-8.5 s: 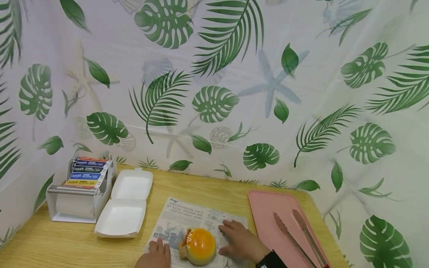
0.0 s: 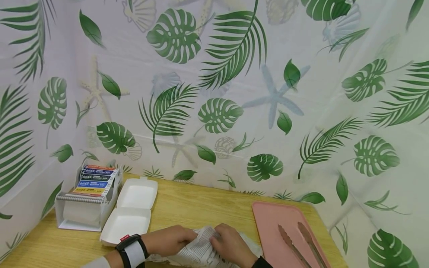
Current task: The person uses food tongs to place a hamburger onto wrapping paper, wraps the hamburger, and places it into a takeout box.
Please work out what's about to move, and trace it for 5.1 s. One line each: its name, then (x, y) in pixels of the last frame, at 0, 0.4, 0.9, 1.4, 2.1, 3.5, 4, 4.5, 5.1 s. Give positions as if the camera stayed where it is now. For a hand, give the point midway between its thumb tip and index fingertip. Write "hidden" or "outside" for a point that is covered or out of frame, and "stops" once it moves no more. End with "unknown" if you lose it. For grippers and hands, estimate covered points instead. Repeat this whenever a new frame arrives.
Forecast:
newsprint-patterned wrapping paper: (201, 249) (201, 249) (204, 248) (205, 249) (203, 251) (202, 252) (203, 254) (206, 256) (214, 256)
left hand: (205, 235) (211, 228) (211, 236) (212, 238) (211, 240) (204, 245) (204, 248) (207, 247) (211, 249)
right hand: (217, 229) (219, 228) (218, 224) (214, 221) (211, 225) (214, 243) (216, 240) (225, 243) (246, 237)

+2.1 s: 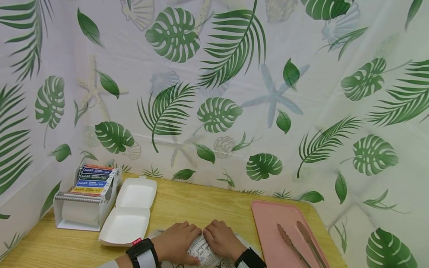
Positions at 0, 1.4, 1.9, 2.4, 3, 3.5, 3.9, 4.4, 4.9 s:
newsprint-patterned wrapping paper: (202, 250) (201, 252) (202, 253) (205, 255) (213, 255) (213, 253) (205, 254) (202, 250) (198, 247)
left hand: (210, 239) (203, 245) (204, 247) (206, 246) (211, 248) stops
right hand: (210, 225) (213, 242) (216, 239) (224, 242) (245, 236) (236, 219) (217, 228) (217, 232) (202, 242)

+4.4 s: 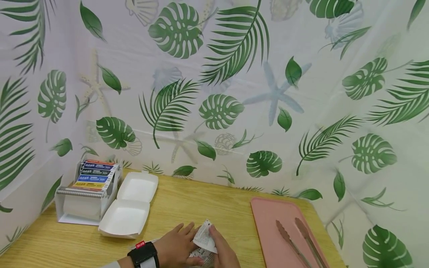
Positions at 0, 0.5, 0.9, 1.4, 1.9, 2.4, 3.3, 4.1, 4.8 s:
newsprint-patterned wrapping paper: (203, 246) (199, 243) (193, 246) (190, 248) (186, 249) (180, 252) (174, 251) (189, 249) (202, 247)
left hand: (213, 240) (212, 240) (205, 230) (196, 247) (186, 239) (163, 241) (165, 228) (192, 232) (206, 236)
right hand: (217, 228) (203, 238) (200, 244) (202, 240) stops

